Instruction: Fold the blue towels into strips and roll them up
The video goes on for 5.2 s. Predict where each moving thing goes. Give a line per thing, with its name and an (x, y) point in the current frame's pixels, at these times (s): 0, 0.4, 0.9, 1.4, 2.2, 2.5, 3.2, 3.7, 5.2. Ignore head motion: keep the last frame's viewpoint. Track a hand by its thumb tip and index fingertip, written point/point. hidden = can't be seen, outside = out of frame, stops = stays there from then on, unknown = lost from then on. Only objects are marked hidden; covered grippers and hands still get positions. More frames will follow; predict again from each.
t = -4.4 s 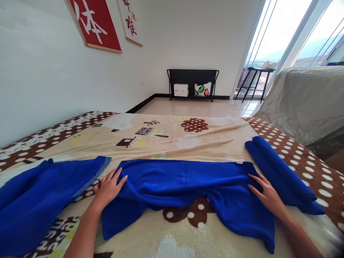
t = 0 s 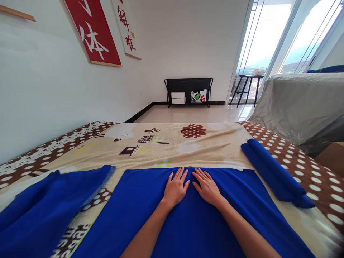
left hand: (188, 182)/(188, 171) (146, 175)/(141, 167) (141, 173)/(129, 169) (141, 173)/(129, 169) unknown
right hand: (194, 183)/(192, 172) (240, 177)/(238, 168) stops

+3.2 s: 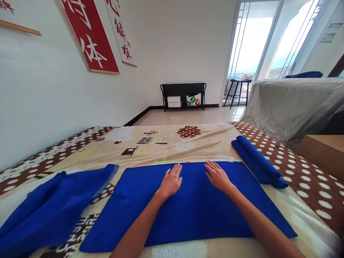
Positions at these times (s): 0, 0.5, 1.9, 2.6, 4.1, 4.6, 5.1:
left hand: (180, 176)/(180, 166) (157, 174)/(156, 166) (101, 244)/(100, 221) (186, 210)/(191, 190) (188, 211)/(192, 190) (157, 218)/(166, 196) (118, 219)/(125, 197)
right hand: (205, 172)/(205, 164) (218, 171)/(217, 164) (265, 233)/(260, 211) (198, 212)/(190, 197) (264, 217)/(256, 197) (267, 218)/(260, 198) (259, 211)/(254, 193)

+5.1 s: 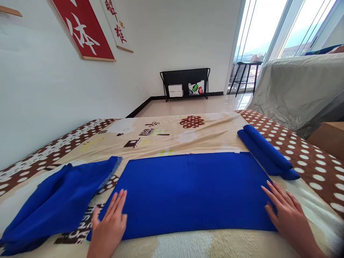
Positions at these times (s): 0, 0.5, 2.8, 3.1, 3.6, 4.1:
blue towel with white tag: (192, 191) (192, 191) (192, 191) (194, 192) (220, 204) (197, 191)
left hand: (123, 209)/(129, 188) (179, 166)/(178, 157) (191, 156)/(188, 152) (192, 153)/(189, 149) (163, 119)/(163, 119) (120, 123)/(112, 117)
right hand: (266, 203)/(262, 185) (203, 164)/(203, 156) (203, 233)/(194, 224) (203, 228)/(195, 231) (289, 187)/(286, 175) (311, 110)/(283, 117)

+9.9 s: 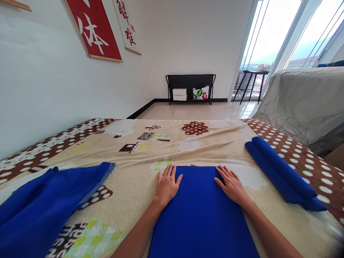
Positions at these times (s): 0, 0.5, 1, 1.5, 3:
left hand: (181, 175)/(176, 165) (181, 175)/(176, 165) (179, 174)/(176, 165) (187, 179)/(189, 166) (204, 204)/(206, 184)

